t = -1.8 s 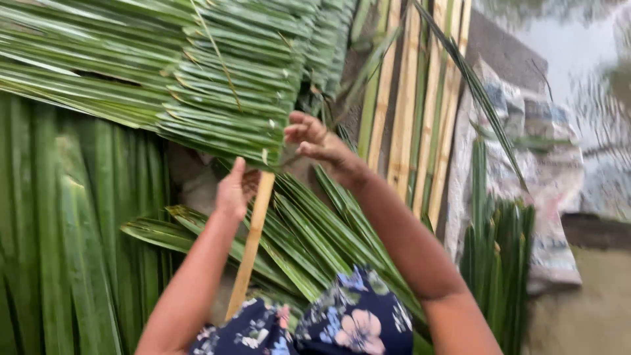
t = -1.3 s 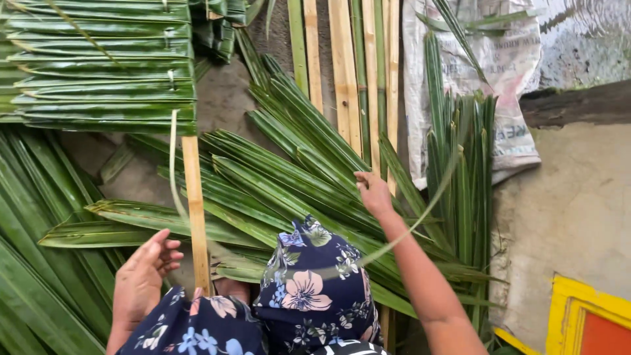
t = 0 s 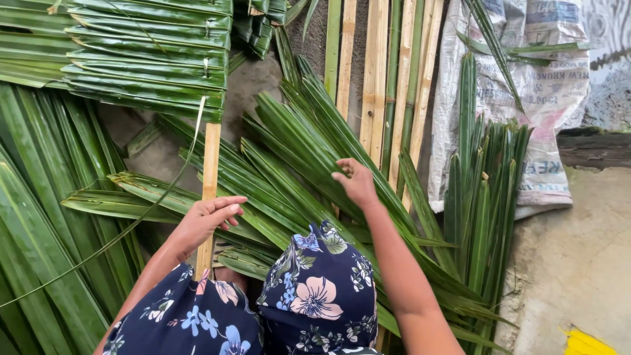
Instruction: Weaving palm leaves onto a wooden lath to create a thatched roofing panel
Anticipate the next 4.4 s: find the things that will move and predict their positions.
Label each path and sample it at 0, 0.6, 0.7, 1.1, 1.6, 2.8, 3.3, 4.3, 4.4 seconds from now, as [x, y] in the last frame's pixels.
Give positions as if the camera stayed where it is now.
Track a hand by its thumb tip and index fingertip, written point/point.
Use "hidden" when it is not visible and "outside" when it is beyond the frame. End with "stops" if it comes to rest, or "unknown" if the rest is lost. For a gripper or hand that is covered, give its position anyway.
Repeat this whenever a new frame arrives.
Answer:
pair of green palm leaves: [330, 173] [348, 181] [344, 186] [343, 180] [340, 184] [311, 191] [237, 147] stops
left hand: [237, 208]/[244, 199] [290, 177]/[283, 162] [292, 168]/[283, 156] [289, 167]/[286, 159] [298, 170]/[293, 160] [259, 183]/[255, 183] [151, 134]/[144, 134] [157, 131]/[153, 134] [158, 132]/[153, 134]
right hand: [332, 177]/[337, 164] [354, 172]/[357, 164] [349, 178]/[352, 170] [364, 173]/[365, 160] [349, 186]/[349, 177] [327, 202]/[331, 194] [229, 149]/[233, 140] [234, 147]/[241, 141] [235, 148]/[241, 141]

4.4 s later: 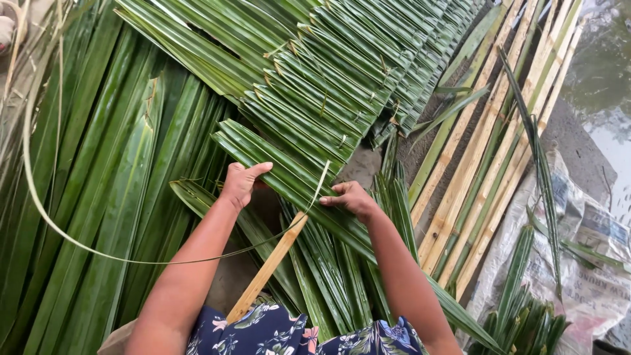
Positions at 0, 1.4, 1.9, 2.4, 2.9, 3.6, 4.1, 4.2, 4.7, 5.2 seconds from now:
pair of green palm leaves: [320, 202] [324, 210] [330, 201] [325, 202] [310, 194] [216, 130] [222, 133] [220, 135] [219, 141] [219, 141]
left hand: [272, 163]/[265, 162] [315, 184]/[304, 190] [311, 184]/[301, 184] [312, 185]/[301, 187] [310, 183]/[293, 195] [206, 122]/[197, 125] [308, 169]/[295, 184] [306, 172]/[295, 179] [306, 173]/[290, 187] [305, 175]/[289, 192]
right hand: [322, 202]/[327, 199] [324, 203]/[333, 192] [330, 211]/[337, 198] [320, 199]/[327, 197] [313, 184]/[314, 185] [312, 183]/[312, 184] [310, 179]/[311, 181] [309, 179]/[310, 181] [313, 174]/[331, 167] [309, 170]/[330, 160]

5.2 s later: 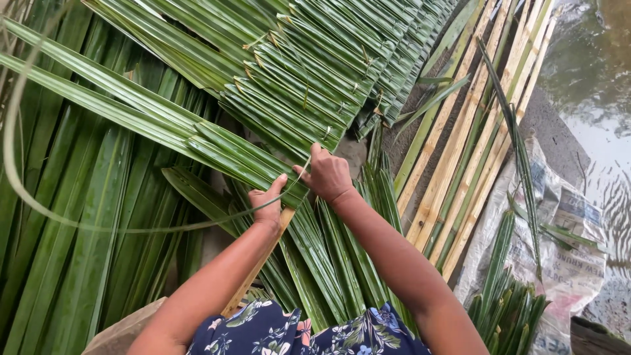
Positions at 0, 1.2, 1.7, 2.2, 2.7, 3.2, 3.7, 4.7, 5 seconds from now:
long thin stitching strip: [113, 231] [113, 231] [113, 231] [113, 231] [113, 231] [113, 231] [113, 231] [105, 253] [119, 235]
pair of green palm leaves: [202, 141] [205, 138] [211, 134] [217, 122] [216, 119] [208, 118] [212, 118] [205, 115] [207, 115]
thatch panel on wooden lath: [301, 79] [309, 81] [314, 85] [320, 88] [314, 90] [303, 86] [308, 88] [302, 82] [305, 79]
left hand: [292, 173]/[276, 190] [291, 167]/[275, 178] [299, 169]/[286, 179] [304, 165]/[291, 164] [305, 163]/[292, 166] [301, 161]/[295, 167] [300, 158]/[287, 163] [303, 162]/[288, 161] [301, 163]/[289, 165]
right hand: [296, 168]/[317, 157] [312, 201]/[310, 207] [310, 195]/[305, 199] [313, 190]/[308, 195] [313, 168]/[314, 169] [303, 162]/[307, 163] [311, 167]/[315, 170] [301, 100]/[308, 97] [322, 97]/[329, 100]

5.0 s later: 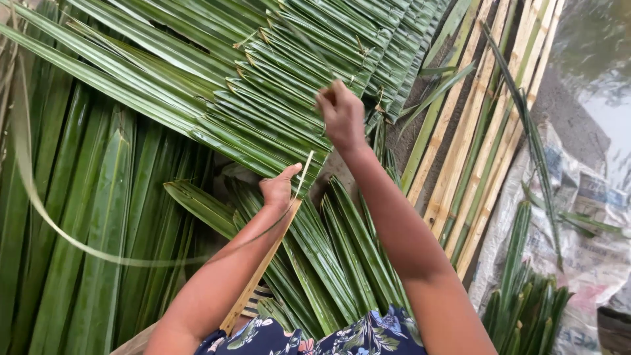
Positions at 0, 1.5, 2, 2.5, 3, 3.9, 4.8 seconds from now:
long thin stitching strip: [108, 257] [221, 285] [222, 279] [179, 203] [144, 151] [183, 239] [237, 273]
thatch panel on wooden lath: [296, 84] [291, 91] [295, 88] [305, 90] [302, 91] [302, 97] [302, 78]
left hand: [299, 168]/[287, 171] [299, 168]/[291, 172] [303, 163]/[294, 168] [307, 161]/[292, 164] [309, 155]/[288, 166] [308, 160]/[291, 162] [297, 170]/[289, 182]
right hand: [314, 100]/[321, 103] [305, 170]/[309, 171] [328, 174]/[329, 165] [310, 184]/[310, 182] [309, 176]/[308, 182] [303, 178]/[305, 183] [301, 192]/[306, 191]

